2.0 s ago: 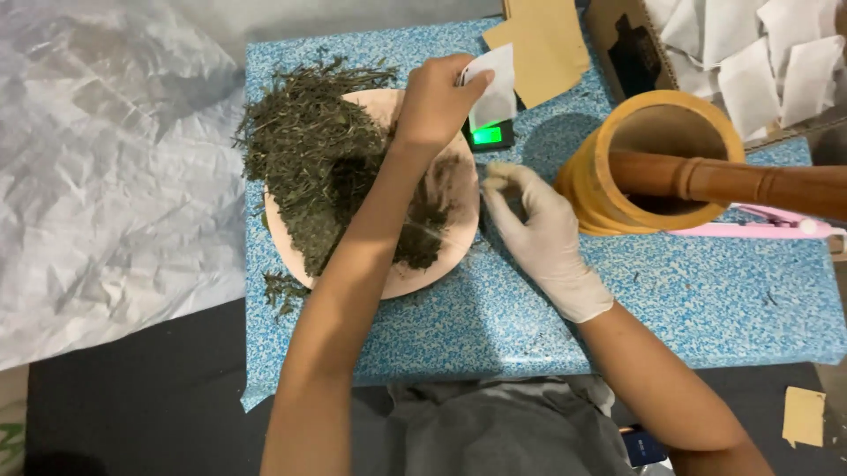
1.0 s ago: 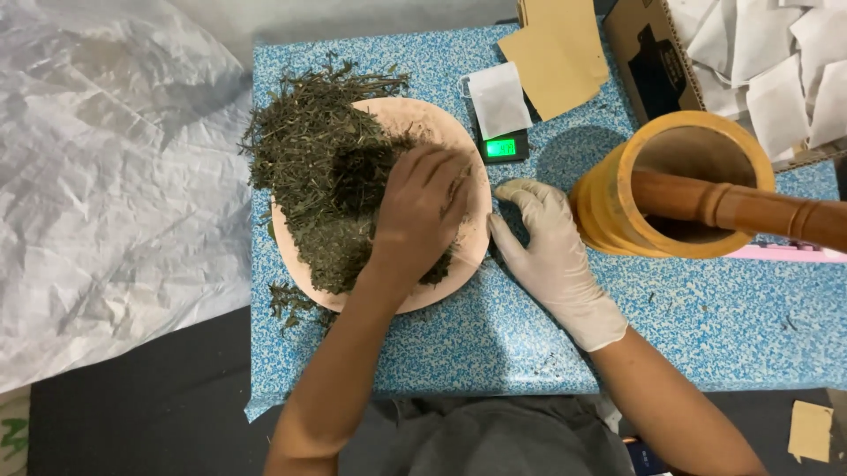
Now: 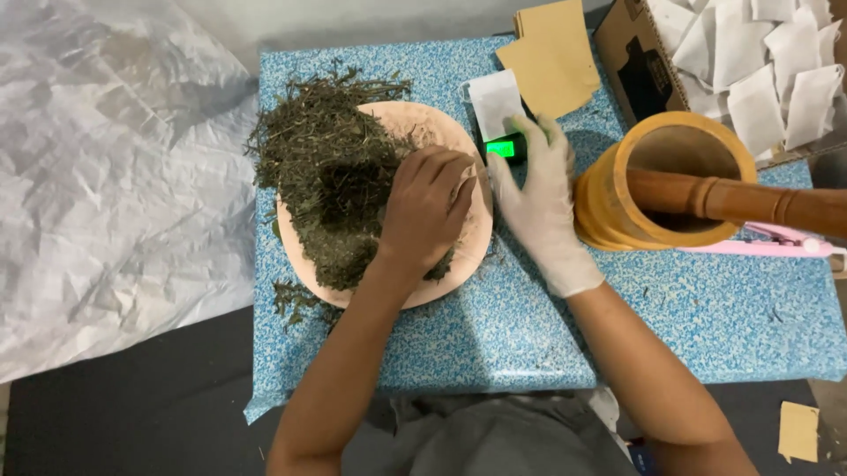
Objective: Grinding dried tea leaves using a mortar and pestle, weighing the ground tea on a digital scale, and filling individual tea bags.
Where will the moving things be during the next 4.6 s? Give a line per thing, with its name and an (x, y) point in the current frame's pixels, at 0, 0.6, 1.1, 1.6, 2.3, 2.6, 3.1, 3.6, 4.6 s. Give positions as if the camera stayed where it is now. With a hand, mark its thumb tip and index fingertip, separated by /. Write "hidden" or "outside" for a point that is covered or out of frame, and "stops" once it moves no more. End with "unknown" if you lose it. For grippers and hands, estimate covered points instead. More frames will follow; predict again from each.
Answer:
white filled tea bag: (498, 104) (496, 119) (477, 138) (717, 48) (755, 32) (795, 23) (795, 23) (795, 23) hidden
left hand: (476, 178)/(473, 164) (466, 171)/(458, 152) (457, 160)/(446, 156) (693, 65)/(662, 65) (743, 29)/(706, 46) (725, 26)/(675, 47) (532, 122)/(523, 116) (458, 168)/(460, 153) (294, 129)/(284, 104)
right hand: (489, 160)/(513, 123) (502, 170)/(508, 139) (508, 216)/(525, 160) outside (782, 20)/(786, 18) outside (734, 247)/(711, 220) (505, 200)/(514, 173) (480, 238)/(475, 211)

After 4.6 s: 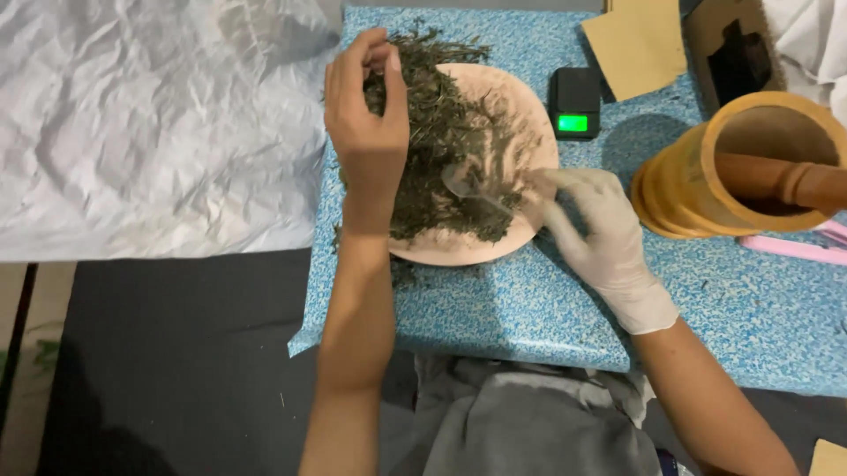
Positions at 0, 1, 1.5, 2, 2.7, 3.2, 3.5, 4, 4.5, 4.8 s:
pinch of dried tea leaves: hidden hidden hidden hidden (489, 209) (472, 204) (470, 207) (494, 172) (830, 135) hidden
left hand: (393, 66)/(389, 40) (408, 218)/(412, 205) (405, 215)/(402, 204) (424, 195)/(424, 177) (418, 195)/(423, 180) (411, 192)/(425, 181) (414, 192)/(428, 181) (418, 197)/(432, 187) (502, 226)/(511, 209) (595, 236)/(612, 214)
right hand: (545, 200)/(545, 173) (432, 216)/(433, 202) (449, 218)/(449, 209) (472, 195)/(470, 171) (488, 221)/(472, 202) (467, 225)/(464, 205) (488, 215)/(482, 216) (475, 183)/(474, 164) (790, 123)/(787, 105) outside/(805, 125)

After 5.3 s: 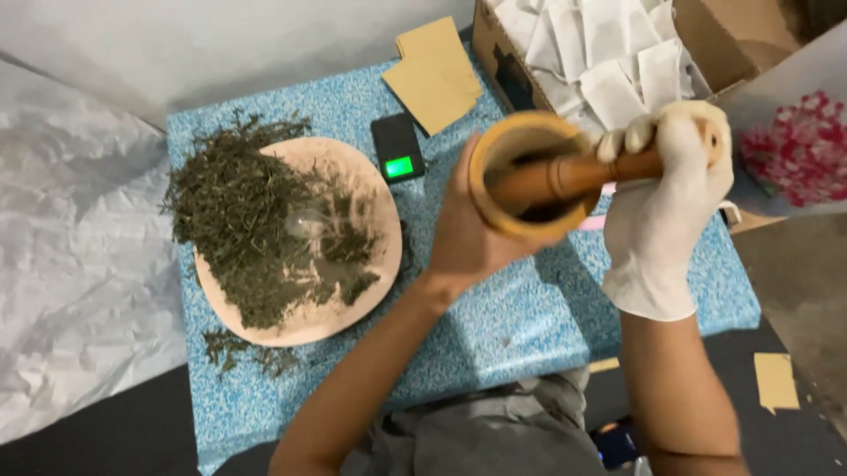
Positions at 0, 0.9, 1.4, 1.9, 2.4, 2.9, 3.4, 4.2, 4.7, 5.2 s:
wooden mortar: (532, 178) (531, 222) (511, 235) (527, 205) (522, 204) (521, 205) (524, 222) (517, 244) (527, 223) (487, 214)
wooden pestle: (602, 165) (590, 235) (473, 191) (576, 244) (553, 156) (471, 256) (575, 193) (506, 198) (603, 207) (528, 206)
left hand: (512, 168)/(536, 130) (552, 269)/(468, 175) (559, 266)/(500, 178) (542, 279)/(453, 171) (541, 280)/(462, 180) (519, 283)/(459, 166) (539, 275)/(461, 180) (537, 282)/(471, 184) (546, 286)/(463, 177) (523, 259)/(431, 180)
right hand: (663, 112)/(668, 130) (662, 205)/(649, 213) (380, 144)/(427, 163) (608, 256)/(554, 268) (594, 73)/(586, 102) (411, 257)/(448, 275) (625, 117)/(618, 142) (453, 155)/(462, 163) (606, 166)/(590, 170) (487, 211)/(496, 170)

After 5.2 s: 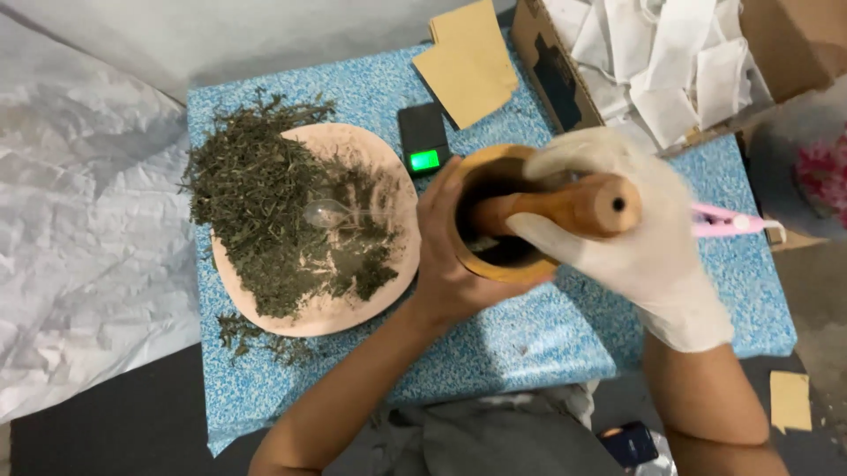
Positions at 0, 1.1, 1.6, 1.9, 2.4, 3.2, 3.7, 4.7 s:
wooden pestle: (559, 212) (577, 211) (566, 209) (597, 206) (587, 198) (594, 193) (584, 191) (590, 184)
right hand: (522, 219)/(536, 176) (529, 211)/(537, 200) (512, 217)/(522, 193) (552, 212)/(562, 194) (542, 202)/(545, 185) (550, 178)/(558, 181) (539, 195)/(546, 181) (546, 181)/(553, 173)

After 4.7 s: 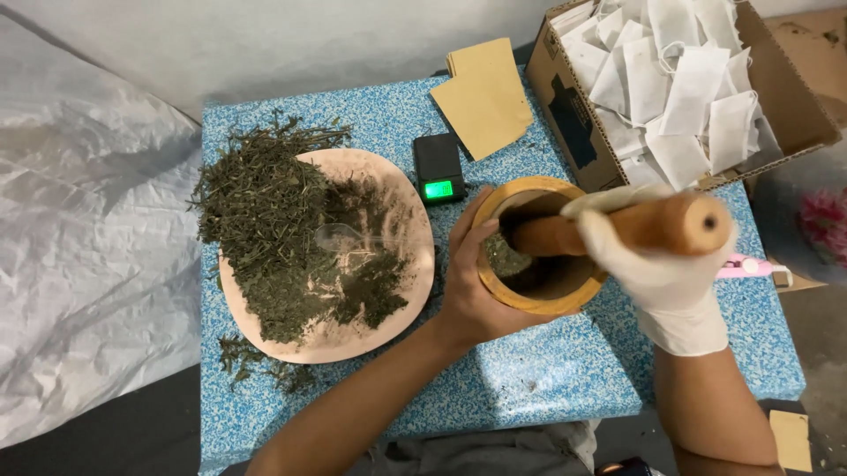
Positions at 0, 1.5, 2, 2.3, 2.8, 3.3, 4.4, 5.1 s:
wooden pestle: (618, 230) (598, 253) (601, 251) (612, 259) (588, 257) (626, 246) (621, 244) (599, 233)
right hand: (573, 224)/(580, 217) (558, 245)/(566, 233) (561, 247)/(579, 226) (576, 241)/(570, 241) (545, 251)/(560, 227) (588, 227)/(590, 226) (580, 224)/(583, 229) (575, 211)/(561, 212)

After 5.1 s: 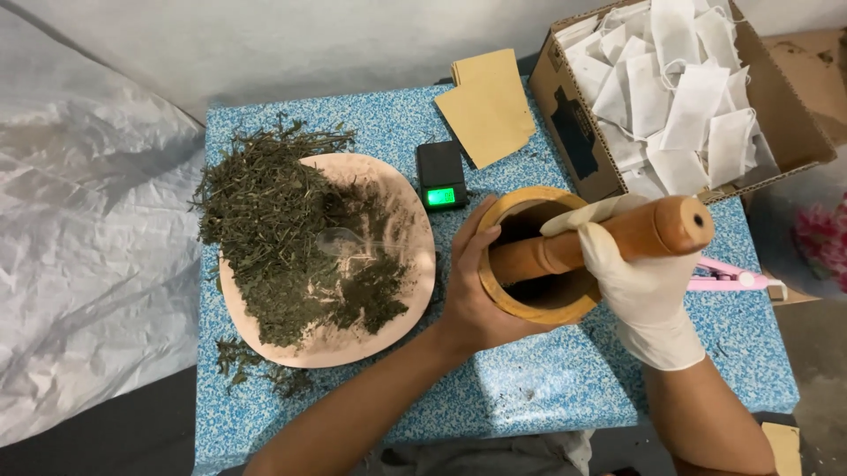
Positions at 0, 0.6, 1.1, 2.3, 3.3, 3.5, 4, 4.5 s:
wooden pestle: (602, 243) (619, 283) (598, 259) (603, 234) (587, 258) (585, 239) (594, 233) (599, 228)
right hand: (579, 221)/(565, 222) (576, 265)/(600, 265) (556, 253)/(571, 233) (572, 223)/(624, 226) (553, 284)/(555, 264) (552, 272)/(556, 235) (556, 253)/(555, 227) (564, 259)/(563, 226)

